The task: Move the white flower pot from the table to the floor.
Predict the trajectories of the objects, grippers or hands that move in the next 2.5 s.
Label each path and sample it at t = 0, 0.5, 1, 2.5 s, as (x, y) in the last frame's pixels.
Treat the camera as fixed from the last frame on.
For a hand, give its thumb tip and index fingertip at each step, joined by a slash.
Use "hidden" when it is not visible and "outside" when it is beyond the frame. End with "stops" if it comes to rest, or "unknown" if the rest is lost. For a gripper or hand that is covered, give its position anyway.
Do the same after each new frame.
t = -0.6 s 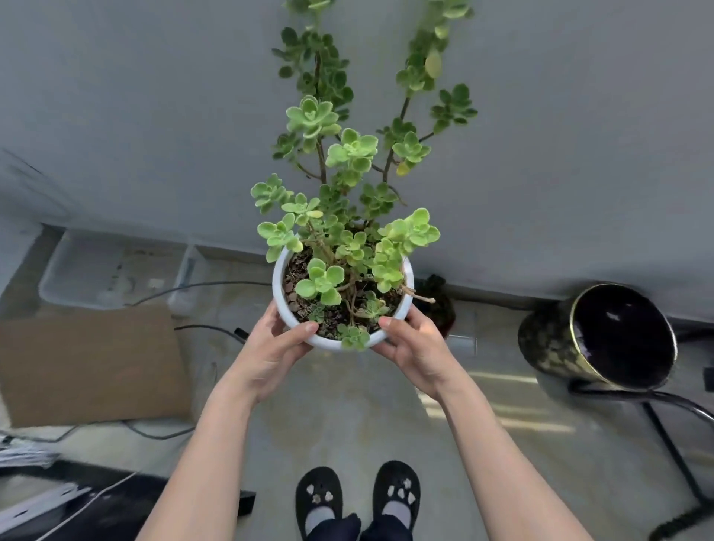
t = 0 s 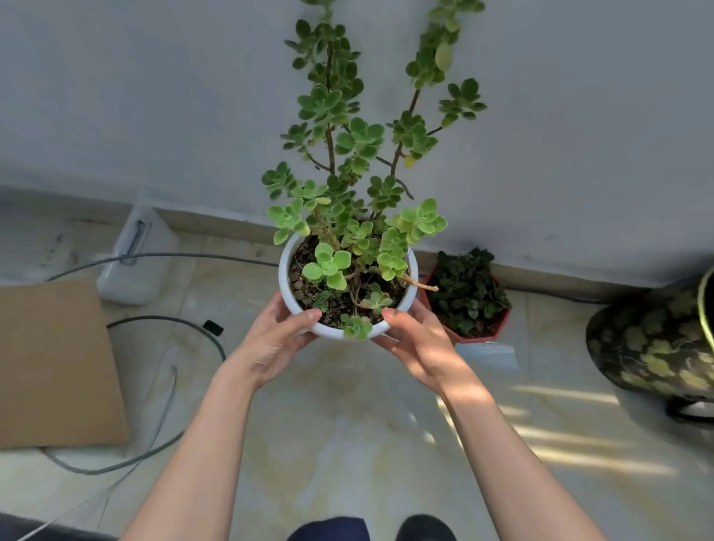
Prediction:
white flower pot with succulent: (348, 279) (350, 295) (350, 296) (349, 307)
left hand: (325, 320)/(319, 285) (330, 323)/(326, 295) (332, 322)/(329, 297) (337, 331)/(330, 306)
right hand: (377, 315)/(378, 296) (372, 321)/(368, 306) (371, 320)/(367, 305) (370, 329)/(367, 313)

